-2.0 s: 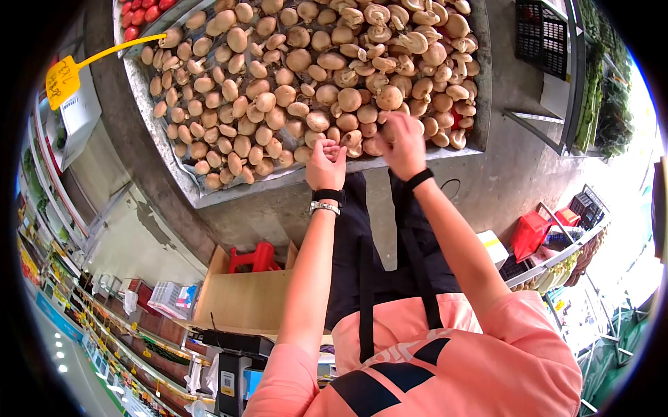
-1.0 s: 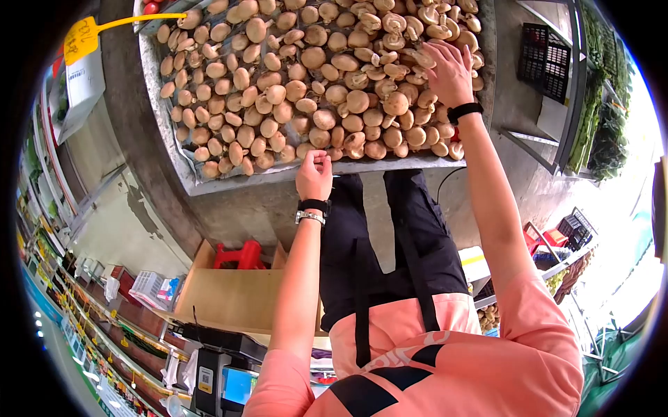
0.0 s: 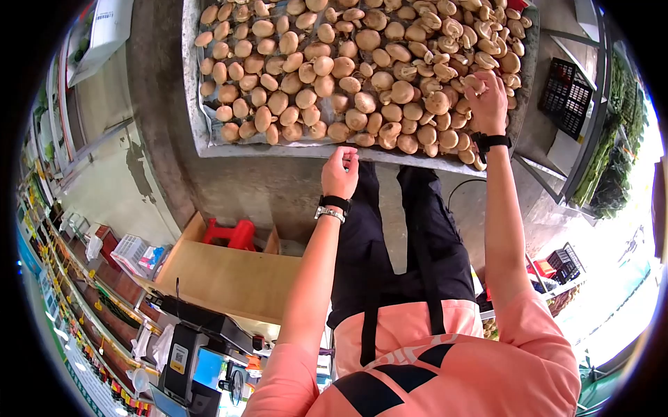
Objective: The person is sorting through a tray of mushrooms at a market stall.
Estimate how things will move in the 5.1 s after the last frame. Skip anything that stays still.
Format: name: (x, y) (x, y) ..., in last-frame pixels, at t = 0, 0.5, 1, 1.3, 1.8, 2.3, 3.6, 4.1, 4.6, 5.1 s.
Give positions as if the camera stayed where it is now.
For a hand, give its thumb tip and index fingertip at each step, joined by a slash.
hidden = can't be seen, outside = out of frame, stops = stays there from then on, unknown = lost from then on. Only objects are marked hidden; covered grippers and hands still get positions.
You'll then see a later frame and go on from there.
small brown mushroom: hidden hidden (386, 140) (386, 140) (391, 129) (392, 128) (335, 137) (296, 149) (290, 165) (299, 159)
round brown mushroom: (475, 85) (373, 61) (342, 67) stops
pale tan mushroom: hidden hidden hidden hidden hidden (486, 77) (469, 78) (387, 105) (366, 102) (365, 102)
left hand: (356, 155)/(353, 151) (342, 164)/(340, 160) (345, 168)/(342, 164) (381, 153)/(368, 146) (394, 135)/(378, 138) (392, 137)/(377, 131) (331, 151)/(312, 137) (293, 160)/(283, 155) (285, 175)/(278, 171) (295, 170)/(289, 166)
right hand: (466, 85)/(475, 73) (374, 68)/(377, 50) (469, 84)/(479, 70) (481, 72)/(489, 55) (493, 71)/(496, 63) (481, 74)/(487, 65) (464, 82)/(478, 70) (385, 117)/(386, 92) (334, 117)/(317, 103) (472, 83)/(478, 65)

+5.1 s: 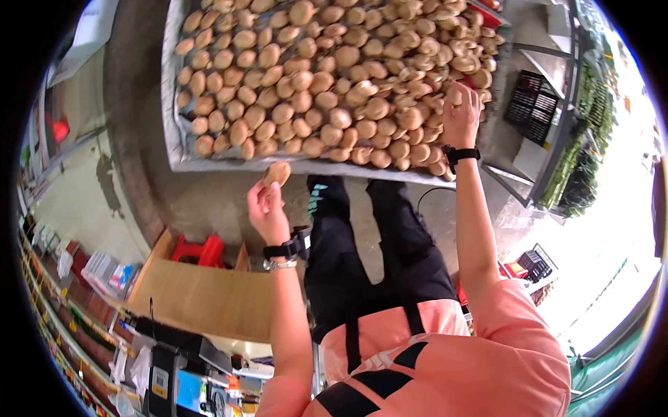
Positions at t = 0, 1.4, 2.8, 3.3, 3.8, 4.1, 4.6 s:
small brown mushroom: (277, 174) (341, 168) (315, 148) (303, 148) (291, 139) (311, 140) (320, 143)
tan stemmed mushroom: (454, 96) (367, 93) stops
round brown mushroom: hidden hidden (396, 31) (291, 47) stops
round tan mushroom: hidden hidden hidden hidden (409, 43) (399, 49) (375, 29)
left hand: (273, 185)/(265, 181) (335, 175)/(330, 164) (309, 153)/(302, 145) (295, 154)/(291, 148) (284, 144)/(282, 137) (303, 145)/(299, 137) (310, 148)/(306, 142)
right hand: (445, 99)/(452, 82) (381, 101)/(388, 83) (392, 37)/(402, 24) (296, 54)/(287, 34) (406, 48)/(414, 30) (400, 52)/(405, 39) (388, 34)/(396, 14)

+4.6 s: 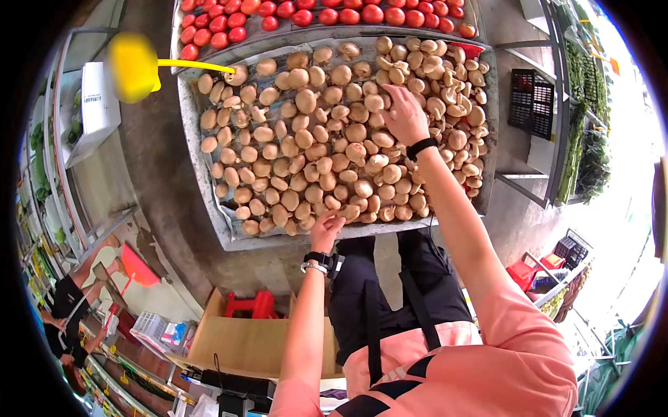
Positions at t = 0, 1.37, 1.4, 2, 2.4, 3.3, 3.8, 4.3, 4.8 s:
small brown mushroom: (350, 213) (341, 211) (341, 212) (341, 215) (338, 212) (339, 219) (327, 235) (328, 231) (358, 227)
round tan mushroom: hidden hidden hidden hidden (429, 115) (318, 119) (278, 108) (305, 100) (305, 100)
left hand: (343, 219)/(338, 212) (336, 218)/(329, 211) (336, 218)/(329, 212) (335, 220)/(329, 213) (334, 218)/(328, 214) (334, 226)/(329, 219) (321, 243)/(316, 234) (323, 238)/(318, 232) (355, 233)/(347, 228)
right hand: (386, 109)/(389, 88) (375, 184)/(371, 166) (373, 186)/(366, 169) (435, 119)/(442, 100) (426, 117)/(431, 107) (313, 131)/(304, 111) (286, 117)/(267, 104) (454, 121)/(454, 102) (459, 112)/(461, 101)

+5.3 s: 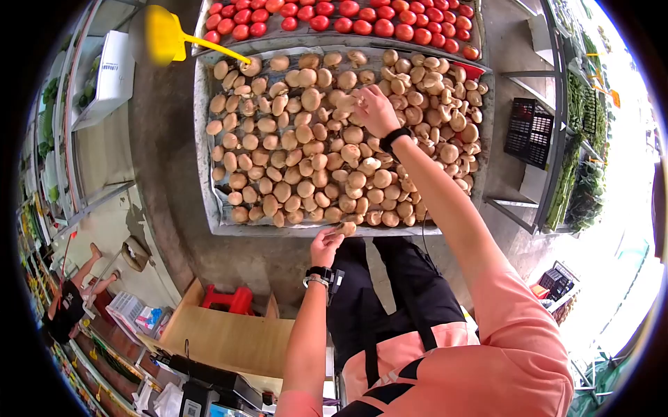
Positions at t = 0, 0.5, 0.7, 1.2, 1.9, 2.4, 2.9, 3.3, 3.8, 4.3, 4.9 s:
small brown mushroom: (348, 228) (327, 228) (328, 228) (330, 227) (329, 229) (340, 227) (360, 230) (357, 231) (349, 227) (339, 224) (342, 223)
large round tan mushroom: (347, 104) (331, 97) stops
round brown mushroom: hidden hidden (446, 98) (445, 108) (355, 134) (354, 135) (354, 135) (354, 135) (354, 135) (354, 135) hidden
round brown mushroom: hidden hidden hidden hidden hidden hidden hidden (448, 95) (384, 180) (377, 206) (377, 207)
left hand: (342, 235)/(335, 227) (322, 235)/(317, 229) (322, 233)/(317, 227) (325, 233)/(319, 226) (324, 236)/(320, 230) (335, 234)/(328, 226) (354, 238)/(348, 229) (352, 238)/(346, 230) (343, 234)/(338, 228) (335, 233)/(329, 226) (338, 230)/(331, 224)
right hand: (354, 107)/(356, 97) (373, 94)/(375, 81) (435, 104)/(444, 92) (439, 108)/(446, 101) (362, 134)/(362, 120) (463, 123)/(468, 109) (443, 100)/(447, 88) (446, 105)/(446, 97) (395, 193)/(387, 181) (383, 214)/(378, 203) (458, 125)/(463, 108)

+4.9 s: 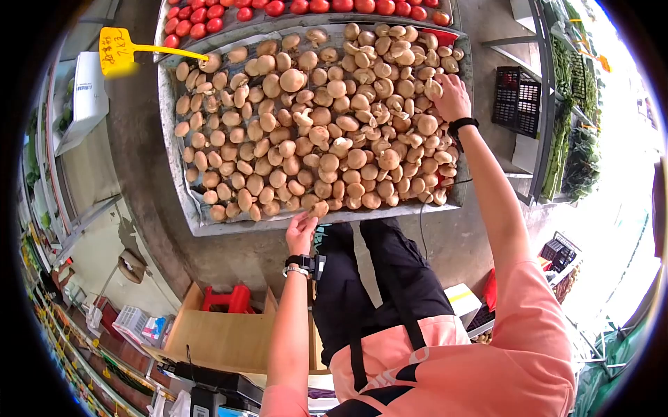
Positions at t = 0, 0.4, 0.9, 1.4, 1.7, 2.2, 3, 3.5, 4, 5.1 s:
large round brown mushroom: hidden hidden (431, 98) (412, 98) (311, 173) (319, 181) (303, 178) stops
pale stemmed mushroom: hidden hidden hidden hidden hidden hidden hidden (400, 50) (399, 46) (315, 77)
right hand: (433, 93)/(437, 75) (432, 93)/(432, 75) (427, 104)/(431, 88) (404, 108)/(411, 83) (321, 180)/(303, 161) (329, 185)/(307, 180) (315, 182)/(286, 167) (397, 59)/(399, 40) (386, 49)/(397, 36) (315, 123)/(295, 116)

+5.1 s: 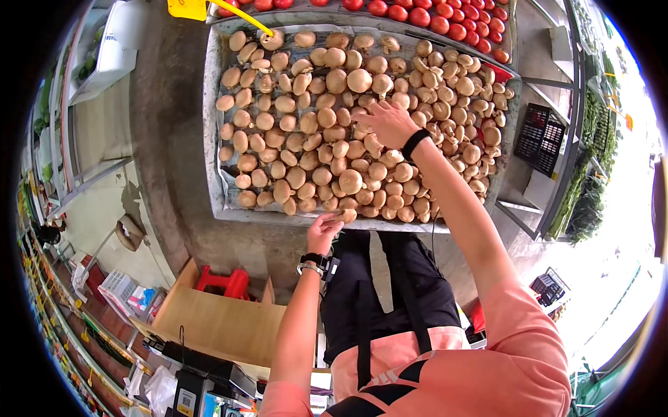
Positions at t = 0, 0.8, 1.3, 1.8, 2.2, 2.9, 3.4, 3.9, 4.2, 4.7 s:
round tan mushroom: hidden hidden hidden (463, 86) (465, 91) (424, 172) stops
right hand: (376, 131)/(357, 118) (379, 121)/(370, 107) (374, 117)/(372, 105) (461, 92)/(467, 75) (460, 93)/(467, 79) (423, 182)/(426, 163) (442, 151)/(439, 133) (441, 155)/(443, 144) (430, 161)/(430, 147) (432, 153)/(425, 142)

